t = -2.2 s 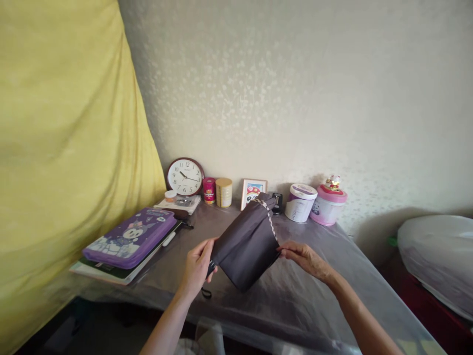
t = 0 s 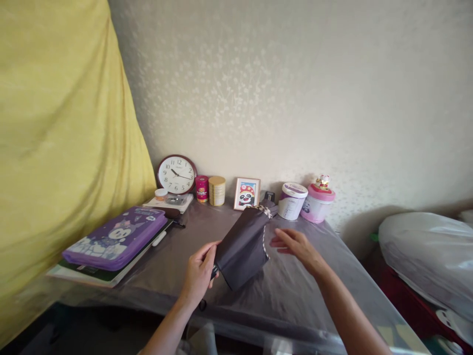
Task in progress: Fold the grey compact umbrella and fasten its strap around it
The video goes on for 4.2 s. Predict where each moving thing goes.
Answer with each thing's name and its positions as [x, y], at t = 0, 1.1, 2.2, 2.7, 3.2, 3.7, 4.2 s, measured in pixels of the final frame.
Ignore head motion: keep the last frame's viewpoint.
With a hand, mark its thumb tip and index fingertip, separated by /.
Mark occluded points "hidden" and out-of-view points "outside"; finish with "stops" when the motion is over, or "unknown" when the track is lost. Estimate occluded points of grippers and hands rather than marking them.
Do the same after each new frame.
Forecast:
grey compact umbrella: [242, 245] [247, 239] [244, 238] [256, 259] [252, 261] stops
left hand: [218, 245]/[222, 241] [233, 259]/[225, 239] [228, 252]/[220, 239] [235, 265]/[244, 266] [234, 265]/[233, 249] [239, 271]/[239, 255] [236, 274]/[237, 250]
right hand: [277, 228]/[274, 233] [281, 235]/[281, 239] [283, 239]/[278, 231] [275, 228]/[271, 227] [275, 254]/[260, 237] [265, 248]/[261, 249] [257, 245]/[252, 246]

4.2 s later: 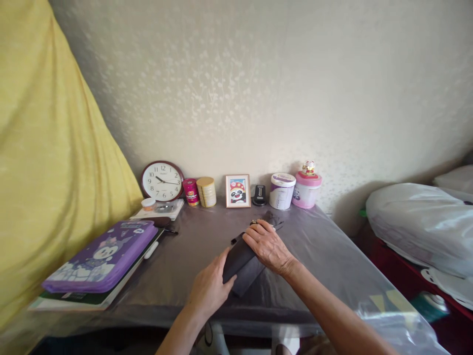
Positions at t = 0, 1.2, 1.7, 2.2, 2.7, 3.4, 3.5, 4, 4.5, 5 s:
grey compact umbrella: [244, 258] [236, 244] [235, 242] [242, 252] [237, 244] [232, 243] [234, 243] [235, 251] [237, 250] [236, 239]
left hand: [232, 272]/[230, 248] [230, 261]/[224, 270] [223, 251]/[227, 265] [237, 263]/[239, 270] [223, 253]/[224, 272] [219, 249]/[222, 273] [221, 249]/[224, 273] [240, 265]/[233, 281] [237, 266]/[233, 280] [218, 257]/[215, 296]
right hand: [249, 240]/[245, 242] [263, 234]/[265, 243] [267, 221]/[271, 227] [258, 218]/[259, 221] [271, 222]/[272, 225] [264, 222]/[266, 226] [263, 219]/[266, 224] [256, 218]/[258, 222] [260, 211]/[258, 217] [256, 221]/[248, 223]

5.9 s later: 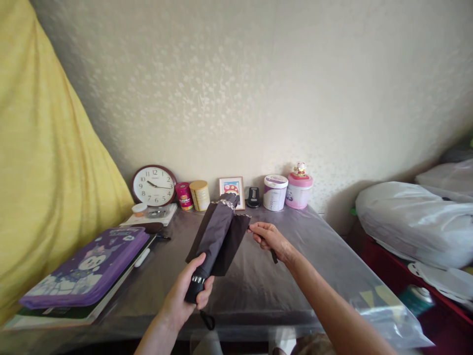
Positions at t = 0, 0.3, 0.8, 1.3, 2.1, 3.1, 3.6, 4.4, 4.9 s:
grey compact umbrella: [217, 240] [223, 244] [231, 251] [238, 253] [247, 257] [235, 260] [227, 255] [228, 256] [228, 262]
left hand: [206, 255]/[208, 283] [217, 258]/[215, 275] [226, 274]/[222, 253] [234, 281]/[227, 251] [244, 282]/[228, 252] [225, 262]/[238, 298] [221, 257]/[227, 283] [230, 268]/[224, 246] [234, 276]/[230, 257]
right hand: [250, 226]/[250, 234] [249, 225]/[250, 232] [247, 227]/[246, 233] [249, 229]/[250, 232] [253, 227]/[249, 230] [253, 252]/[255, 252] [258, 246]/[256, 243] [238, 240]/[242, 236] [243, 243]/[243, 244]

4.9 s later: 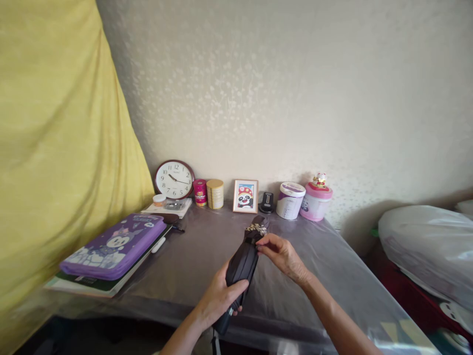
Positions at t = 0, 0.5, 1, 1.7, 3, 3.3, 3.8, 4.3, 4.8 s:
grey compact umbrella: [242, 264] [241, 256] [245, 265] [248, 266] [257, 263] [262, 264] [264, 260] [245, 255] [246, 259]
left hand: [248, 278]/[244, 260] [240, 269]/[237, 249] [238, 288]/[242, 254] [234, 292]/[246, 260] [262, 289]/[258, 276] [265, 287]/[263, 284] [257, 277]/[259, 282] [245, 266]/[241, 272] [244, 259]/[249, 280]
right hand: [259, 248]/[258, 248] [273, 243]/[272, 244] [256, 250]/[259, 259] [258, 253]/[257, 257] [272, 227]/[264, 232] [277, 226]/[270, 234] [282, 221]/[273, 227] [279, 240]/[278, 241] [267, 251]/[268, 251]

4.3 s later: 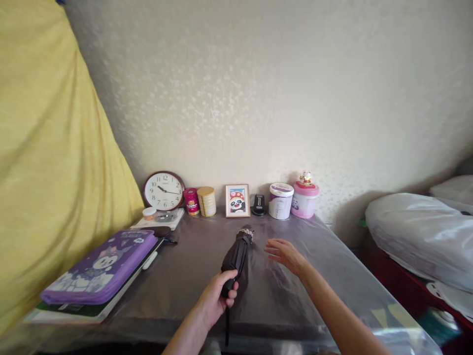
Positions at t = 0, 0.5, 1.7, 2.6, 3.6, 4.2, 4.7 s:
left hand: [238, 271]/[234, 278] [237, 264]/[243, 284] [247, 291]/[236, 266] [237, 282]/[231, 261] [230, 279]/[225, 260] stops
right hand: [269, 241]/[270, 242] [259, 253]/[260, 254] [249, 236]/[255, 227] [253, 234]/[255, 221] [255, 236]/[254, 227] stops

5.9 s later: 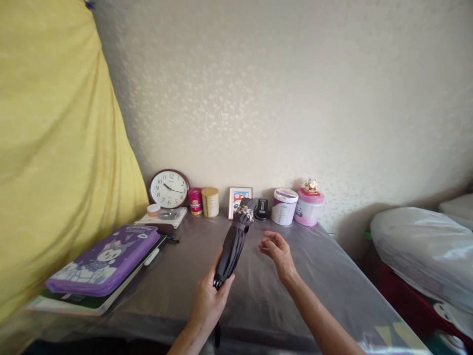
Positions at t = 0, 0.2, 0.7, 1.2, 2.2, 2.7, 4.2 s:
grey compact umbrella: [233, 247] [237, 248] [241, 250] [234, 247] [240, 244] [227, 224] [257, 257]
left hand: [230, 272]/[222, 250] [230, 276]/[224, 252] [237, 278]/[230, 256] [229, 267]/[223, 277] [224, 266]/[231, 284] [211, 262]/[205, 266] [228, 277]/[219, 279]
right hand: [264, 239]/[265, 235] [256, 235]/[257, 240] [260, 235]/[260, 241] [267, 233]/[263, 237] [278, 227]/[269, 230] [281, 249]/[278, 253] [286, 231]/[273, 239]

